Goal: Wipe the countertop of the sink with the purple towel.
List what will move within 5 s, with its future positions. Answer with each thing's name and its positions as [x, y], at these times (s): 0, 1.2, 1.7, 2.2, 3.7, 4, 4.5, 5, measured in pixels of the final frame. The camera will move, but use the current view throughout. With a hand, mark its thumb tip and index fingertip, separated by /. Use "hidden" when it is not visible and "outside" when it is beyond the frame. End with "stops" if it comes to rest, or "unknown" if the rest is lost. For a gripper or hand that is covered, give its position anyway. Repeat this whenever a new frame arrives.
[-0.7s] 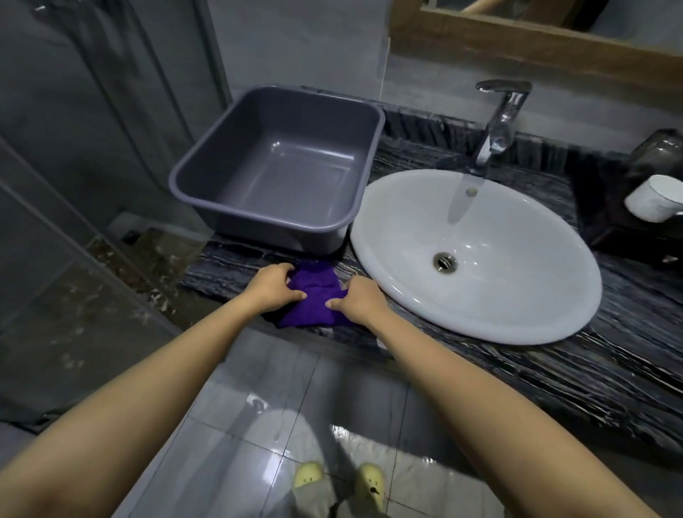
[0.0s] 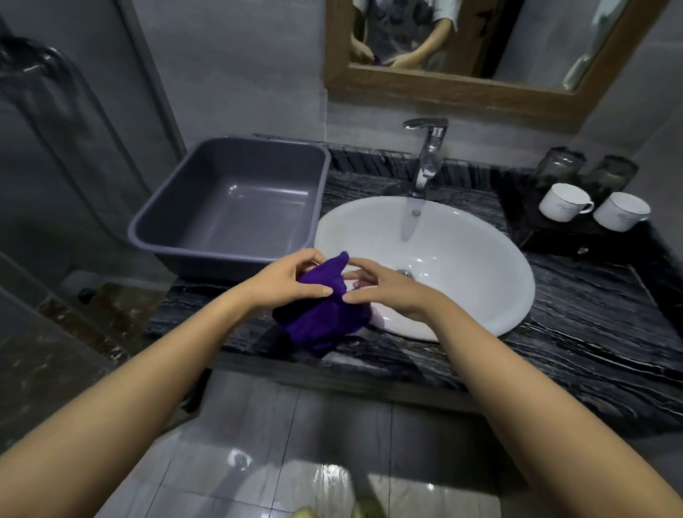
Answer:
purple towel: [323, 305] [639, 358] [639, 363] [619, 356] [607, 308] [592, 308] [573, 320] [567, 346]
left hand: [333, 291]/[331, 276] [621, 331]/[639, 314] [627, 325]/[631, 314] [547, 300]/[537, 273] [544, 297]/[535, 269] [547, 296]/[534, 268] [549, 323]/[526, 290] [539, 340]/[505, 303]
right hand: [342, 299]/[342, 266] outside/[675, 337] outside/[682, 342] [577, 362]/[579, 328] [579, 298]/[577, 277] [566, 289]/[568, 273] [554, 304]/[547, 285] [541, 331]/[539, 307]

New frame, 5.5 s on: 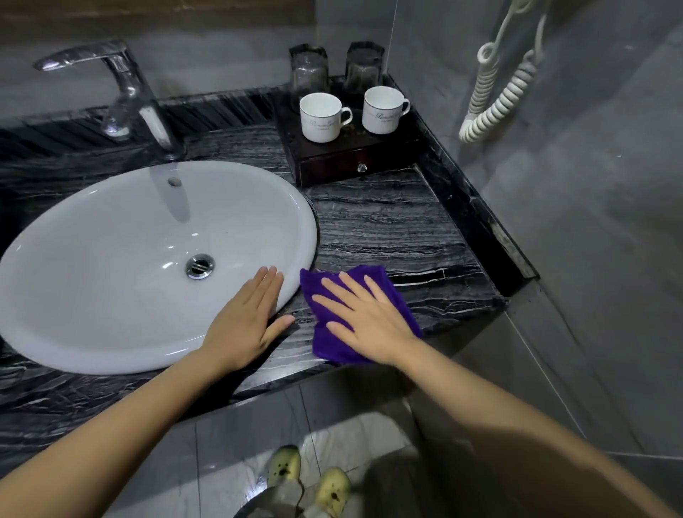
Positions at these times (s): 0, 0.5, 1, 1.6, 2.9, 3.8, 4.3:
purple towel: [356, 314] [396, 282] [370, 278] [357, 304] [170, 413] [83, 428] [73, 444]
left hand: [293, 314]/[277, 274] [274, 326]/[263, 279] [234, 329]/[229, 288] [215, 332]/[211, 295] [111, 356]/[121, 319] [11, 403]/[24, 375] [30, 461]/[24, 445]
right hand: [330, 321]/[317, 292] [372, 271]/[366, 253] [341, 279]/[346, 247] [329, 298]/[326, 269] [122, 404]/[171, 362] [71, 416]/[104, 367] [91, 416]/[96, 378]

